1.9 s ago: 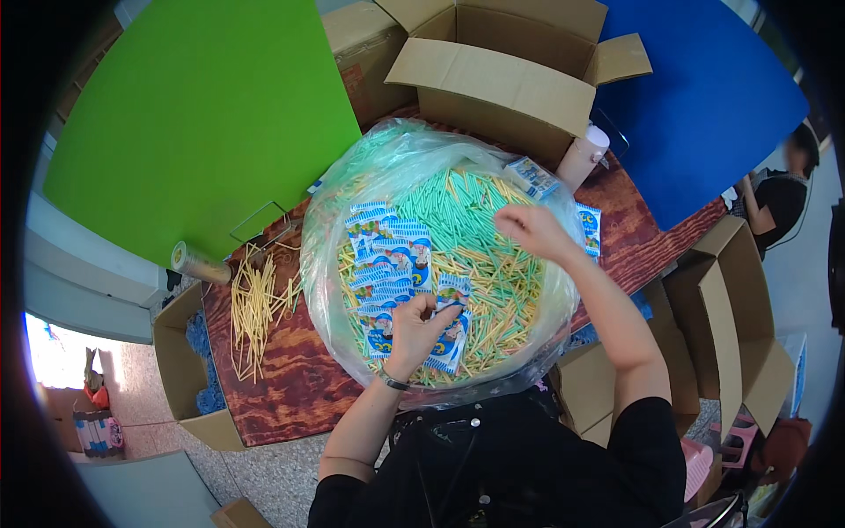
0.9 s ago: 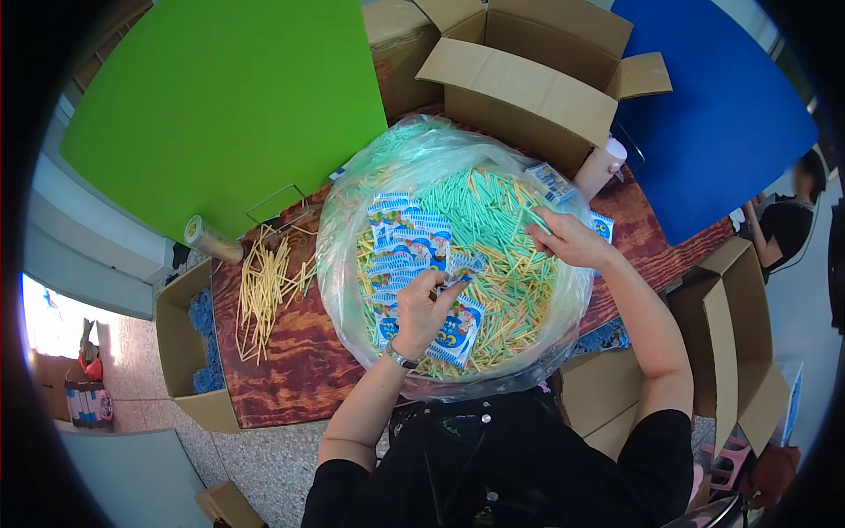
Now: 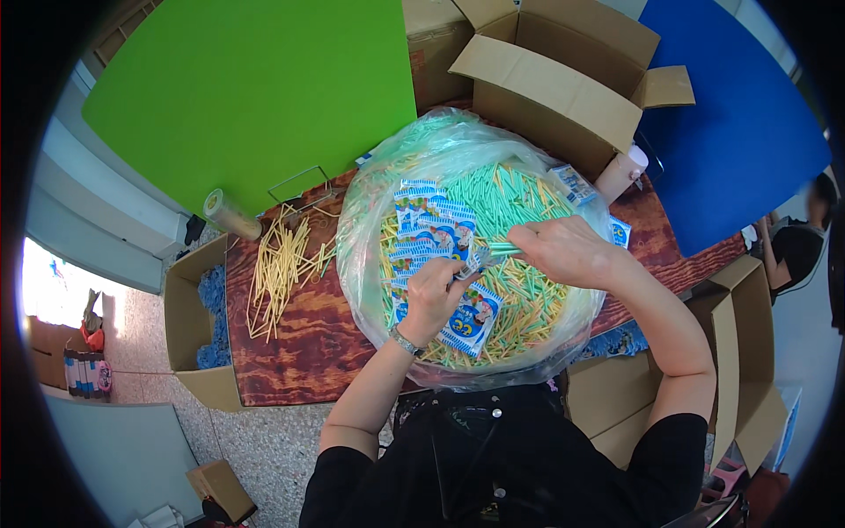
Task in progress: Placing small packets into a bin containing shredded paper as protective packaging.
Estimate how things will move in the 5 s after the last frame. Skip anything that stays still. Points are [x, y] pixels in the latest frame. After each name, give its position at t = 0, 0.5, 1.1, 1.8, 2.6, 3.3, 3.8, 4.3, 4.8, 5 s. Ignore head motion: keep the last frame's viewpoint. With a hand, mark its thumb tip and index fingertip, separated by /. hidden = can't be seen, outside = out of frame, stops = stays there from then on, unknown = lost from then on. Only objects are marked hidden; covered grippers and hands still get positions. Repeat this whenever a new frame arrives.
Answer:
blue and white candy packet: [473, 261] [475, 265] [415, 319] [397, 297] stops
blue and white candy packet: [471, 319] [471, 319] [471, 319] [470, 303] [483, 283] [473, 279] [468, 275] [474, 257] [468, 263] [464, 258]
bunch of green and yellow candy sticks: [500, 247] [481, 257] hidden hidden hidden hidden hidden hidden hidden hidden
bunch of green and yellow candy sticks: hidden hidden hidden hidden hidden hidden [534, 206] [505, 234] [473, 254] [468, 251]
left hand: [472, 276]/[461, 268] [474, 288]/[465, 264] [395, 320]/[395, 317] [455, 312]/[447, 285] [483, 298]/[463, 301] [476, 294]/[456, 300] [471, 292]/[450, 300] [472, 275]/[457, 269] [469, 276]/[458, 266] [467, 283]/[456, 266]
right hand: [525, 256]/[525, 243] [501, 257]/[491, 229] [446, 310]/[449, 295] [496, 298]/[483, 282] [525, 214]/[532, 205] [527, 223]/[534, 214] [531, 212]/[535, 214] [518, 248]/[526, 238] [499, 252]/[486, 237] [493, 258]/[471, 231]

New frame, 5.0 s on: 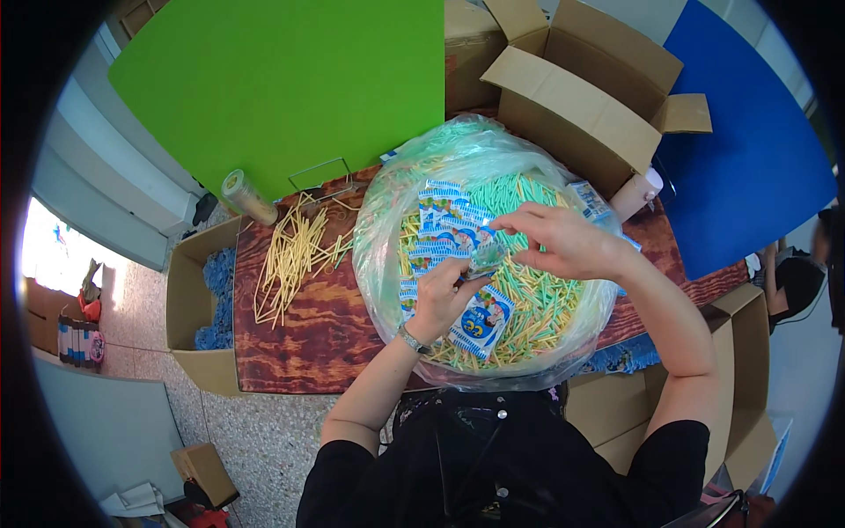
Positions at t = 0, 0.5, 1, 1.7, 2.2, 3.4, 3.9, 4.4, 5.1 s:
blue and white candy packet: [485, 259] [425, 322] [425, 304] [414, 298] stops
blue and white candy packet: [481, 322] [481, 322] [479, 316] [508, 297] [509, 292] [501, 284] [503, 268] [510, 276] [502, 280]
bunch of green and yellow candy sticks: hidden hidden hidden hidden hidden [560, 258] [558, 253] [548, 252] [521, 272]
left hand: [485, 283]/[476, 266] [403, 317]/[399, 296] [434, 321]/[418, 287] [490, 305]/[487, 303] [494, 308]/[479, 310] [495, 296]/[481, 297] [506, 286]/[510, 276] [501, 292]/[492, 284] [487, 289]/[490, 277]
right hand: [516, 260]/[497, 232] [433, 313]/[435, 300] [496, 303]/[504, 294] [505, 304]/[510, 294] [558, 269]/[557, 253] [560, 249]/[549, 253] [550, 251]/[536, 259] [544, 262]/[551, 257] [535, 289]/[553, 274]

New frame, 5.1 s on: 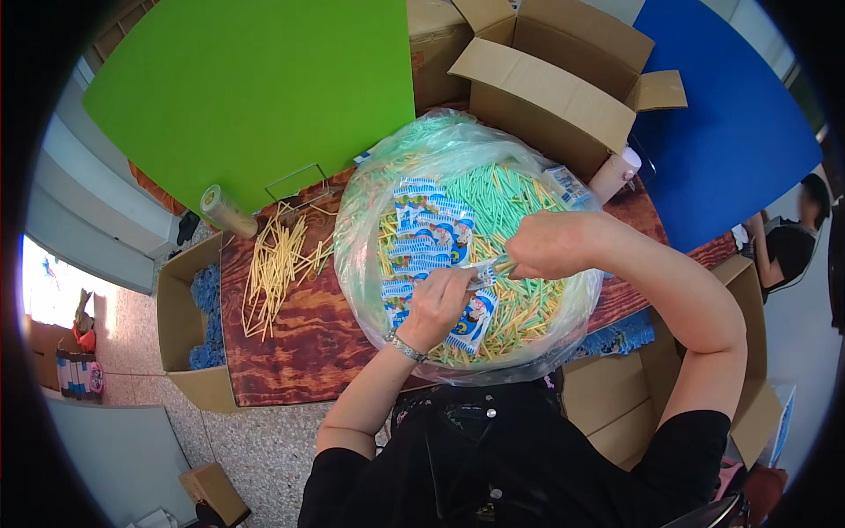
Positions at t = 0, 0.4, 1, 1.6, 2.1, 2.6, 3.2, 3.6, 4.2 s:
blue and white candy packet: [482, 275] [480, 277] [413, 307] [420, 290] [402, 296] stops
blue and white candy packet: [473, 321] [473, 321] [473, 321] [467, 312] [490, 295] [485, 287] [479, 283] [512, 222] [524, 216]
bunch of green and yellow candy sticks: hidden hidden hidden hidden hidden hidden [516, 235] [534, 257] [533, 274]
left hand: [470, 284]/[472, 272] [471, 287]/[472, 269] [405, 323]/[390, 293] [429, 313]/[422, 286] [481, 309]/[474, 312] [476, 301]/[461, 305] [472, 295]/[462, 298] [509, 229]/[510, 226] [522, 217]/[526, 217]
right hand: [518, 281]/[535, 264] [510, 288]/[514, 262] [425, 315]/[422, 299] [492, 293]/[484, 276] [495, 297]/[498, 286] [516, 254]/[521, 237] [521, 242]/[526, 230] [532, 242]/[523, 252] [530, 254]/[519, 259]

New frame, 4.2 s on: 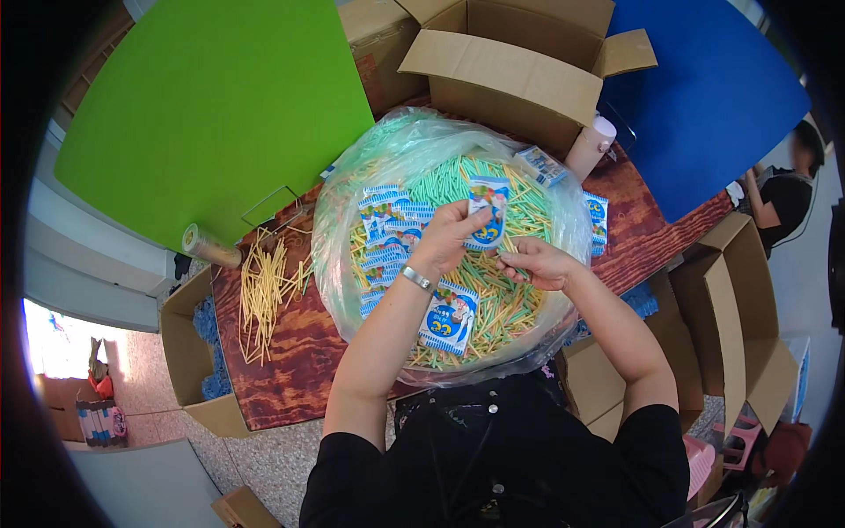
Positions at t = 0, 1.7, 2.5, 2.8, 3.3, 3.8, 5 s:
blue and white candy packet: [487, 211] [443, 274] [401, 322] [390, 330] [375, 304] [374, 317] [374, 317]
blue and white candy packet: [448, 318] [448, 318] [448, 318] [448, 318] [448, 318] [457, 299] [448, 283]
bunch of green and yellow candy sticks: [511, 267] [450, 261] hidden hidden hidden hidden hidden
left hand: [487, 211]/[494, 210] [457, 282]/[442, 254] [391, 323]/[389, 312] [388, 337]/[373, 319] [418, 314]/[406, 291] [462, 310]/[454, 307] [444, 295]/[431, 299]
right hand: [505, 247]/[494, 253] [478, 268]/[468, 237] [427, 309]/[413, 293] [433, 305]/[435, 293] [476, 292]/[469, 281] [472, 299]/[473, 287] [489, 219]/[491, 217]

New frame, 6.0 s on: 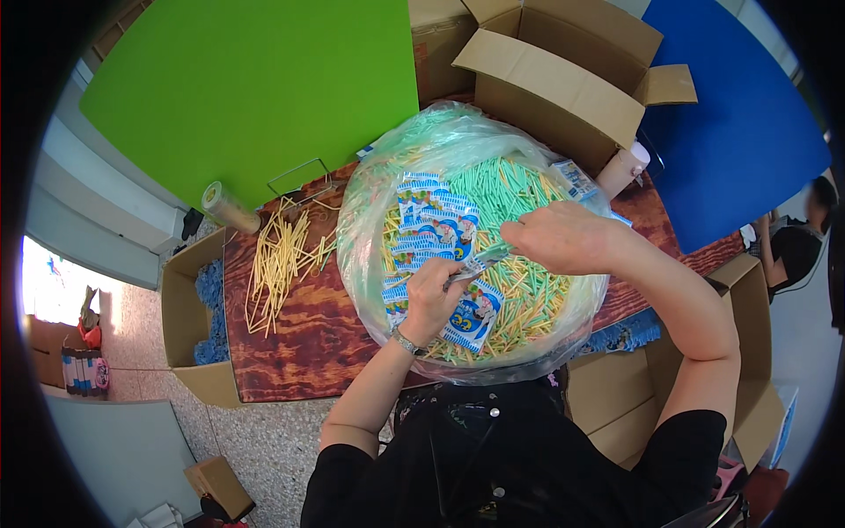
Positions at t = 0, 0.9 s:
bunch of green and yellow candy sticks: [492, 252] [474, 248]
right hand: [535, 249]/[527, 241] [494, 266]/[464, 220]

